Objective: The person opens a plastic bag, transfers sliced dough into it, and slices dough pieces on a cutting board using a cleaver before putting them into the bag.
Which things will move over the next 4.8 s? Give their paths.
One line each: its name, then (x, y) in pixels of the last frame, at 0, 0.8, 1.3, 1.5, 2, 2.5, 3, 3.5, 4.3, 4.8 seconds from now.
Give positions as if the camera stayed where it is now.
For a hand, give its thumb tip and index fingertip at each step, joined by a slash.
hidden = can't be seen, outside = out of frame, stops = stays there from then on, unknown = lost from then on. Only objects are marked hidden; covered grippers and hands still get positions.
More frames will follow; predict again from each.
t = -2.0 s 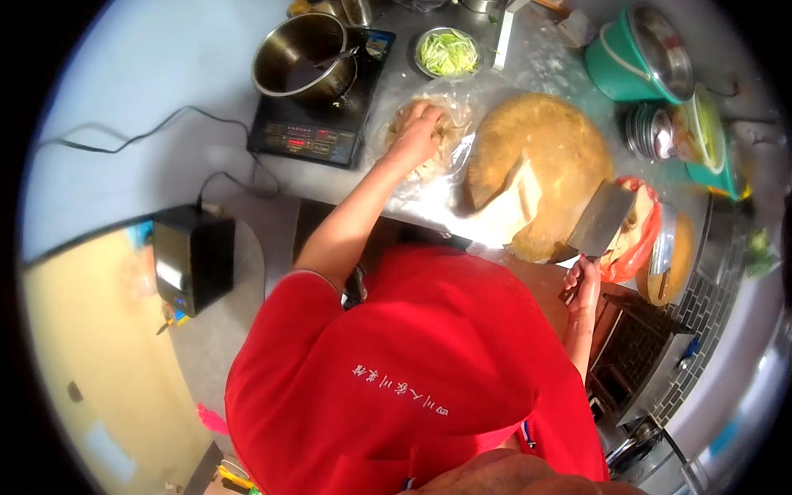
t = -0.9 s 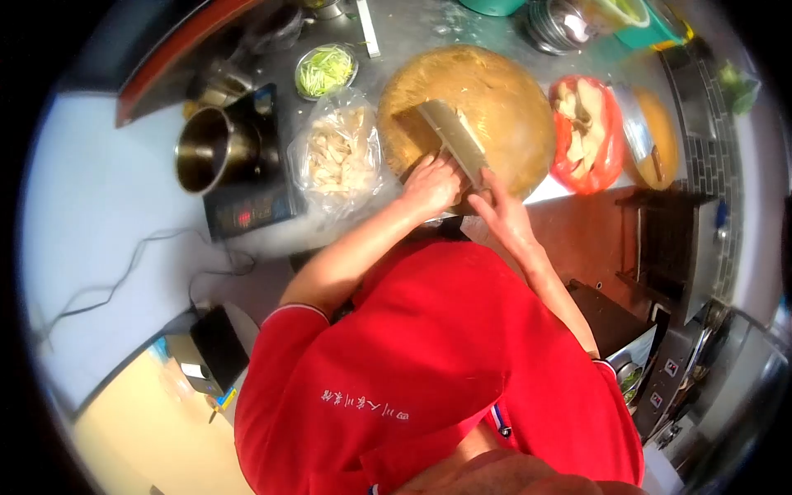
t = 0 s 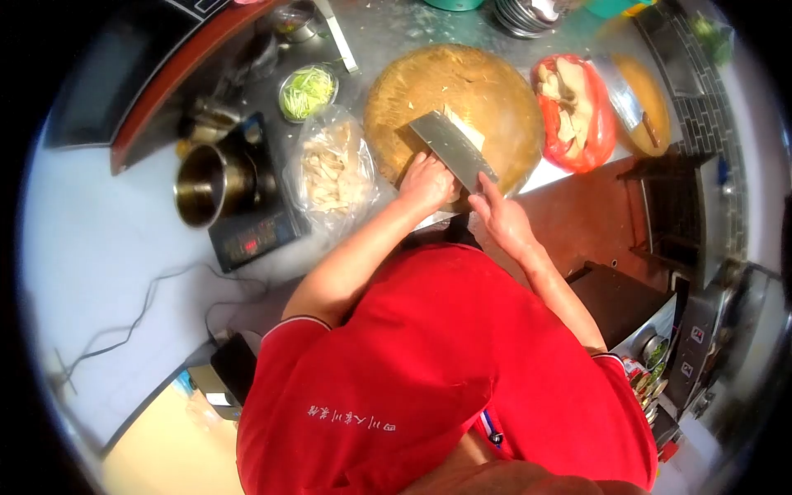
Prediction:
steel cleaver: (454, 151) (458, 151) (445, 130) (443, 126) (449, 150) (451, 141) (456, 112) (460, 158) (447, 163) (444, 150)
flat pale dough piece: (460, 134) (460, 129) (453, 159) (455, 166) (457, 131) (453, 127) (458, 145) (457, 136) stops
right hand: (471, 198)/(483, 175) (482, 200)/(491, 170) (470, 172)/(478, 142) (472, 165)/(479, 138) (482, 194)/(486, 164) (480, 184)/(486, 154) (490, 152)/(489, 131) (487, 206)/(494, 174) (481, 209)/(486, 178) (473, 196)/(479, 165)

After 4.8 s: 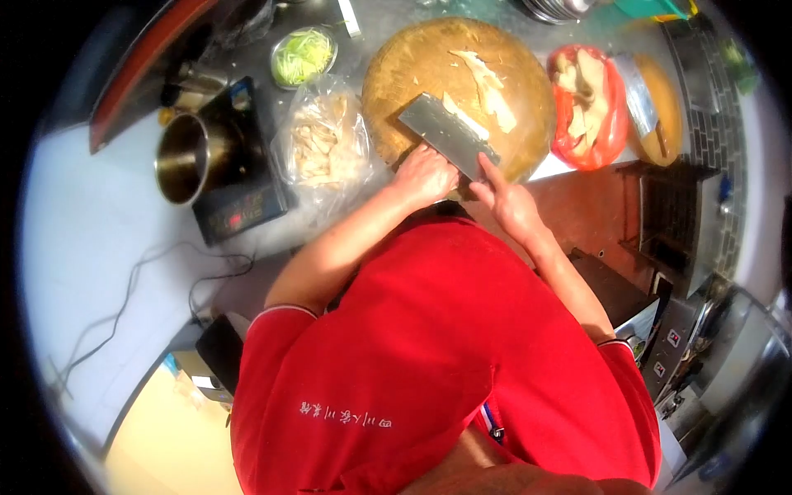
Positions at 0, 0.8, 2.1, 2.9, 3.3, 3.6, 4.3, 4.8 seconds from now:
steel cleaver: (448, 135) (448, 158) (442, 142) (447, 151) (435, 124) (440, 147) (437, 135) (442, 160)
flat pale dough piece: (460, 119) (457, 130) (445, 169) (454, 125) (447, 146) (441, 166) (454, 123) (447, 135)
left hand: (460, 173)/(461, 157) (460, 178)/(463, 159) (453, 180)/(456, 164) (451, 185)/(455, 166) stops
right hand: (474, 189)/(484, 155) (476, 213)/(486, 182) (475, 195)/(484, 164) (465, 207)/(480, 173) (465, 170)/(473, 144) (473, 204)/(482, 174) (461, 185)/(474, 152) (472, 216)/(482, 184)

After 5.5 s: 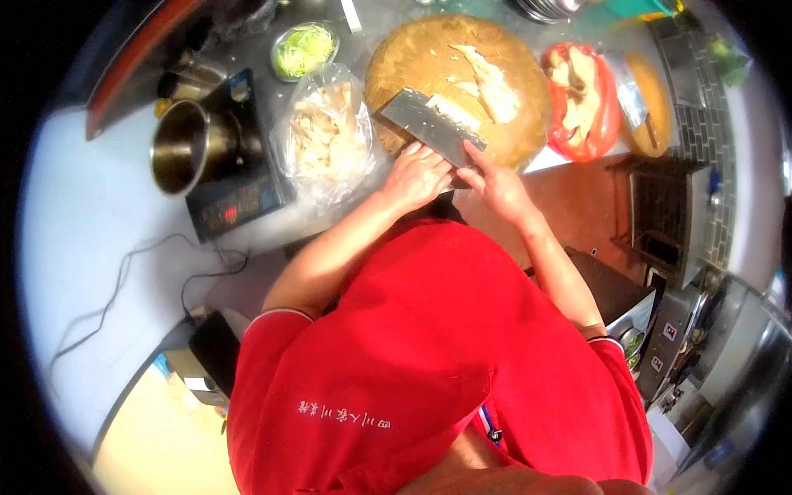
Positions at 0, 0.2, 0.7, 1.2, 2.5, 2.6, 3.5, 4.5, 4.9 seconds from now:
steel cleaver: (432, 127) (455, 108) (446, 150) (444, 116) (450, 166) (449, 162) (552, 115) stops
flat pale dough piece: (450, 115) (449, 139) (453, 129) (445, 146) (447, 130) (447, 129) (437, 145) stops
bunch of sliced dough strips: (491, 87) (491, 87) (491, 87) (491, 87) (491, 87) (491, 87) (493, 88) (453, 88) (318, 143)
left hand: (451, 178)/(453, 162) (451, 176)/(456, 159) (445, 177)/(451, 161) (444, 165)/(451, 155) (445, 168)/(450, 152) (445, 168)/(450, 151) (459, 116)/(502, 87) (457, 107)/(451, 76) (317, 151)/(308, 133)
right hand: (463, 171)/(469, 143) (487, 161)/(492, 138) (470, 202)/(479, 169) (480, 170)/(484, 147) (475, 223)/(484, 189) (473, 218)/(483, 184) (572, 156)/(559, 177) (576, 160)/(561, 183) (570, 161)/(556, 185)

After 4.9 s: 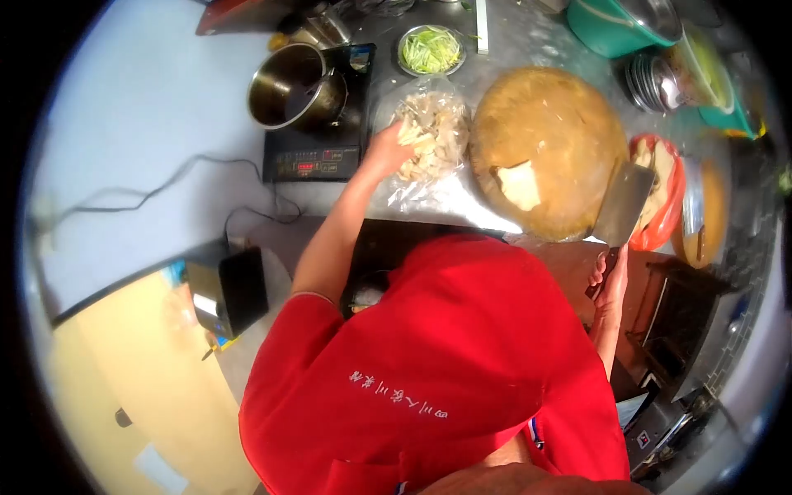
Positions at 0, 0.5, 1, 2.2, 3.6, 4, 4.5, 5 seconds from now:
steel cleaver: (624, 204) (618, 200) (614, 197) (540, 184) (527, 202) (535, 197) (528, 211) (528, 199)
flat pale dough piece: (519, 184) (519, 184) (519, 184) (521, 183) (533, 178) (538, 177) (530, 182) (532, 175)
left hand: (414, 147)/(410, 127) (428, 122)/(421, 101) (434, 180)/(425, 175) (513, 198)/(515, 189) (520, 211)/(524, 196) stops
right hand: (626, 245)/(606, 261) (610, 241)/(594, 254) (607, 241)/(596, 246) (550, 240)/(560, 220) (539, 256)/(554, 225) (553, 247)/(563, 217) (541, 267)/(549, 234) (544, 245)/(552, 212)

